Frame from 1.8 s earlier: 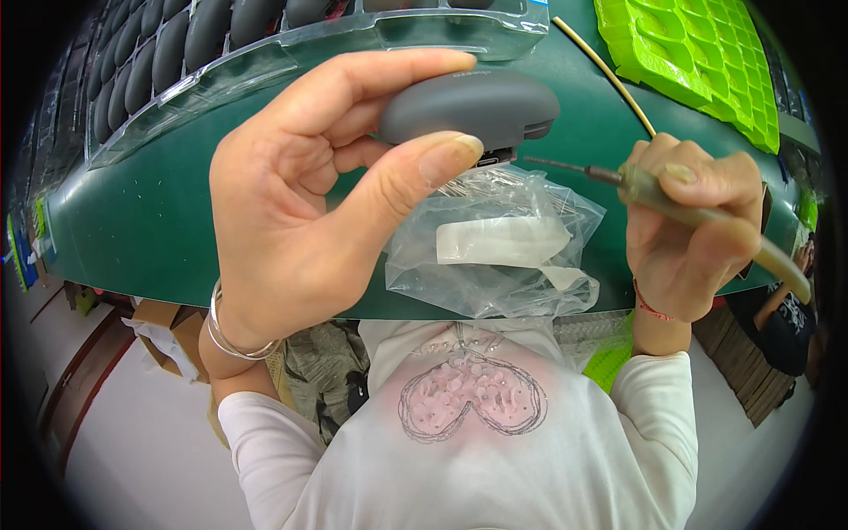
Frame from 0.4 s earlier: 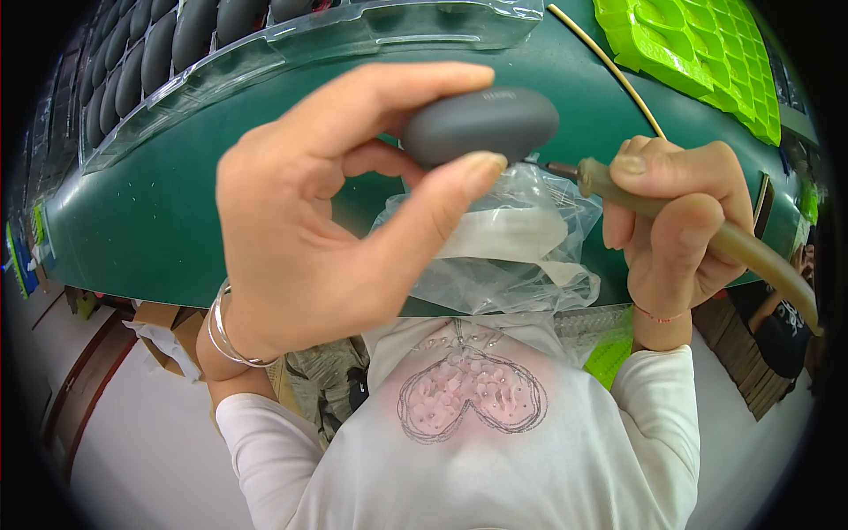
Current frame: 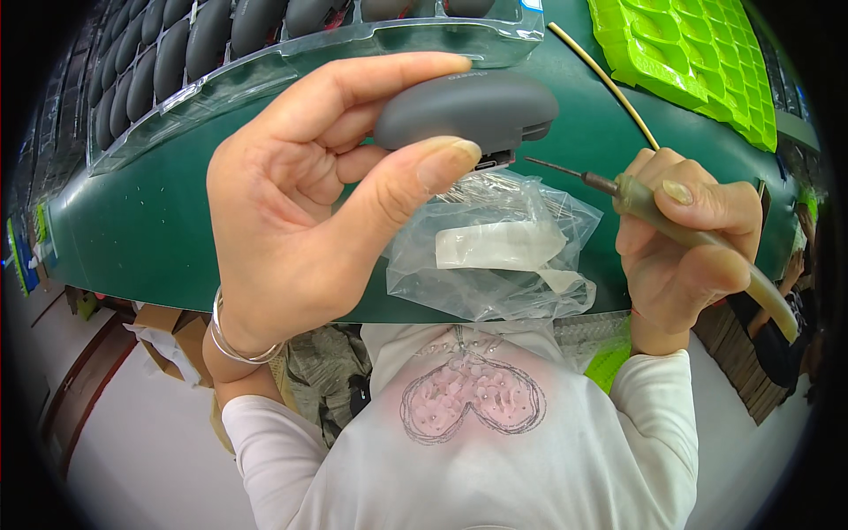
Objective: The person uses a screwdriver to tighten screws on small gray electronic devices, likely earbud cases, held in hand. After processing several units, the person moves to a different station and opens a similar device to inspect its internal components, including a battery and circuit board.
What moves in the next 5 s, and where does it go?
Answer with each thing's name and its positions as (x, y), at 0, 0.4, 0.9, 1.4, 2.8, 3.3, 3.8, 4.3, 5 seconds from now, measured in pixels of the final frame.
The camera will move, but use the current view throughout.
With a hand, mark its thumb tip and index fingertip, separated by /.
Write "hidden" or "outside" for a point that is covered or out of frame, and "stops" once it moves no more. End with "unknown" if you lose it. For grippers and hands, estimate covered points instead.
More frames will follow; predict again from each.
gray earbud case: (468, 113) (474, 117) (477, 132) (495, 145) hidden hidden hidden hidden hidden
screwdriver with tan rubber handle: (676, 225) (667, 238) (641, 267) (686, 220) (625, 219) (625, 190) (624, 166) stops
clear plastic bag of metal pins: (493, 248) (493, 248) (493, 248) (493, 248) (493, 248) (527, 260) (778, 253) (783, 242) (806, 244)
left hand: (464, 154)/(446, 60) (469, 157)/(451, 63) (470, 172)/(457, 73) (490, 190)/(470, 83) (241, 185)/(184, 136) (400, 198)/(399, 199) (738, 321)/(804, 240) (441, 228)/(490, 147) (294, 192)/(288, 173)
right hand: (729, 327)/(662, 195) (704, 359)/(649, 209) (621, 364)/(620, 229) (752, 245)/(656, 179) (579, 206)/(588, 165) (596, 244)/(644, 145) (754, 268)/(755, 262) (769, 249)/(763, 248) (795, 223)/(801, 230)

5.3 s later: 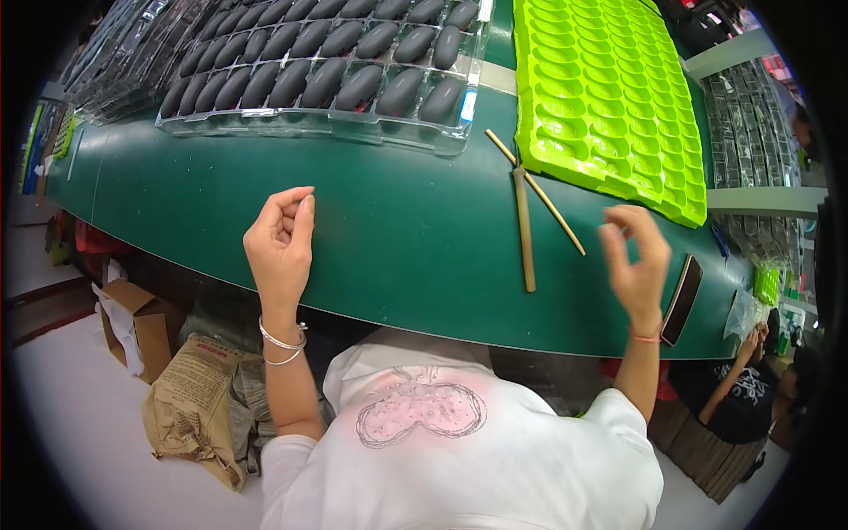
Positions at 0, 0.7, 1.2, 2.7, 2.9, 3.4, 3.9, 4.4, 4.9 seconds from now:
screwdriver with tan rubber handle: (523, 225) (526, 186) (481, 187) (481, 187) hidden hidden hidden hidden hidden
thin wooden stick: (538, 191) (519, 152) (488, 156) hidden hidden hidden hidden hidden hidden
left hand: (310, 203)/(311, 194) (327, 208)/(327, 201) (328, 214)/(331, 207) (283, 355)/(279, 352) (310, 420)/(305, 420) (317, 424)/(306, 420) (324, 455)/(325, 455) unknown
right hand: (603, 228)/(612, 216) (518, 187)/(535, 189) (659, 240)/(678, 235) (499, 179)/(499, 146) (310, 270)/(292, 262) (264, 244)/(249, 248) (320, 251)/(298, 248) (315, 295)/(322, 277) (259, 259)/(271, 256)

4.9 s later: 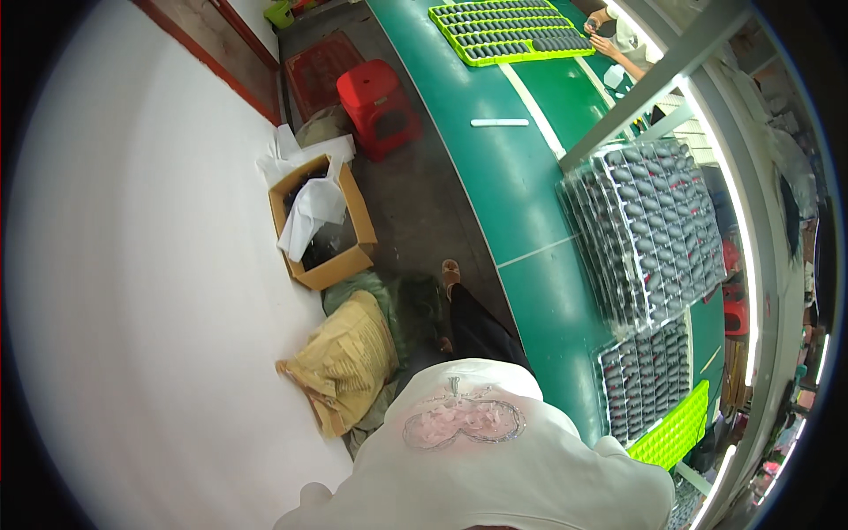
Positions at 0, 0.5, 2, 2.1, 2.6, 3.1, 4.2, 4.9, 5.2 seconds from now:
red plastic stool: (375, 102) (375, 102) (375, 102) (375, 102) (375, 102) (375, 102) (355, 109) (332, 113) hidden
right hand: (544, 419)/(543, 415) (588, 375)/(586, 374) (497, 114)/(495, 118) (489, 114)/(487, 118) (445, 115)/(468, 115) (441, 100)/(455, 97) (433, 86)/(437, 85) (428, 95)/(432, 90) (426, 93)/(430, 90)

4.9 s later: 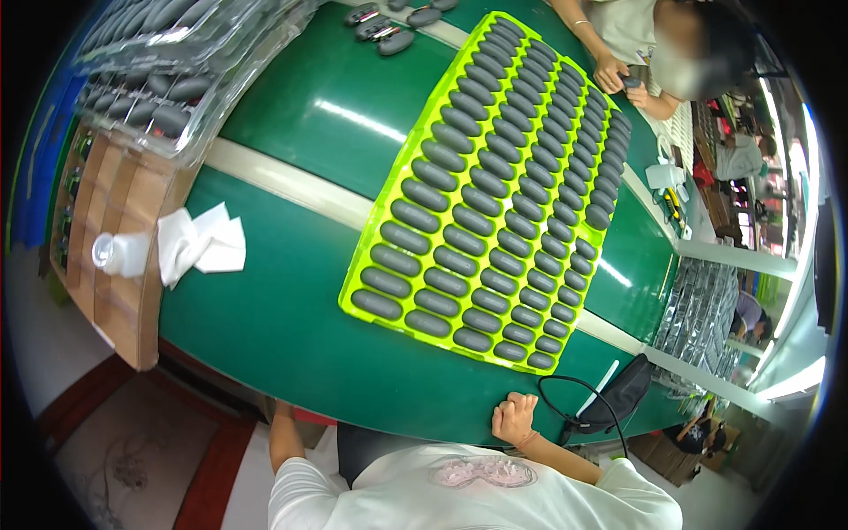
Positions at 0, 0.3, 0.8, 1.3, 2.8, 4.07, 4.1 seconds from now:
black waist bag with cable: (617, 395) (617, 395) (617, 395) (617, 395) (617, 395) (615, 413) (618, 406)
left hand: (282, 382)/(279, 386) (272, 374)/(269, 377) (270, 359)/(267, 362) (260, 335)/(256, 337) (268, 306)/(264, 306) (257, 304)/(256, 305) (257, 302)/(256, 303)
right hand: (496, 410)/(501, 407) (493, 413)/(498, 409) (492, 410)/(497, 407) (497, 401)/(503, 407) (470, 457)/(477, 447) (588, 421)/(598, 434) (601, 416)/(609, 431)

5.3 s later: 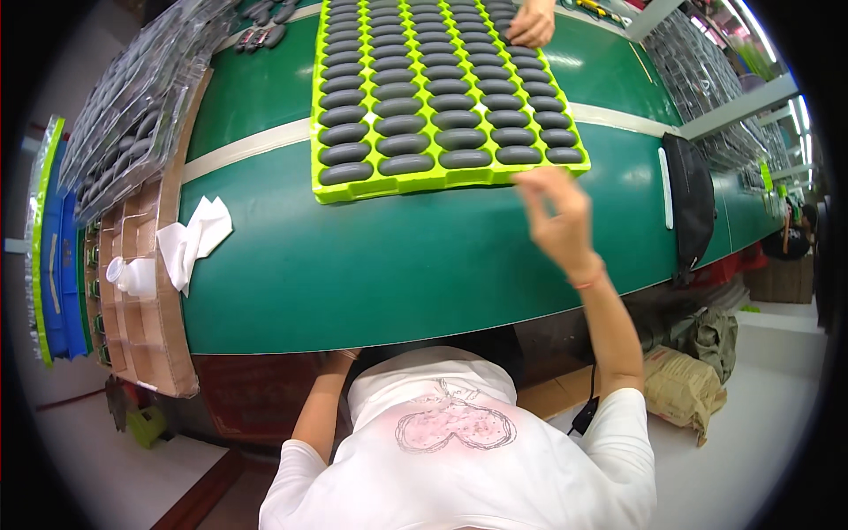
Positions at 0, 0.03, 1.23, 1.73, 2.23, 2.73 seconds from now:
left hand: (362, 320)/(360, 321) (374, 316)/(371, 317) (463, 361)/(448, 363) (356, 335)/(358, 337) (265, 78)/(257, 78) (282, 49)/(267, 49)
right hand: (535, 186)/(532, 179) (495, 197)/(491, 189) (481, 170)/(477, 162) (454, 222)/(444, 219) (443, 231)/(445, 232) (440, 233)/(441, 235)

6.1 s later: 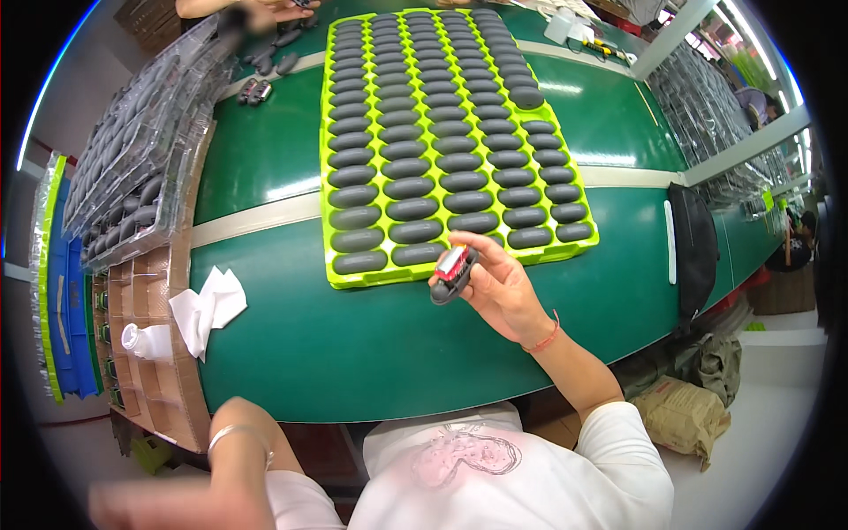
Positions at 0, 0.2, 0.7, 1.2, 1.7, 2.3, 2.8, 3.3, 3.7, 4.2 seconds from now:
gray earbud case with exposed battery: (453, 274) (469, 270) (456, 280) (440, 280) (437, 286) (438, 287) (440, 287) (435, 287) (444, 283) (442, 279)
right hand: (485, 268)/(459, 239) (485, 274)/(469, 234) (463, 283)/(455, 256) (454, 295)/(450, 270) (460, 306)/(453, 280) (463, 309)/(459, 280) (464, 309)/(459, 280) (462, 307)/(455, 284) (466, 296)/(460, 274) (464, 296)/(457, 265)

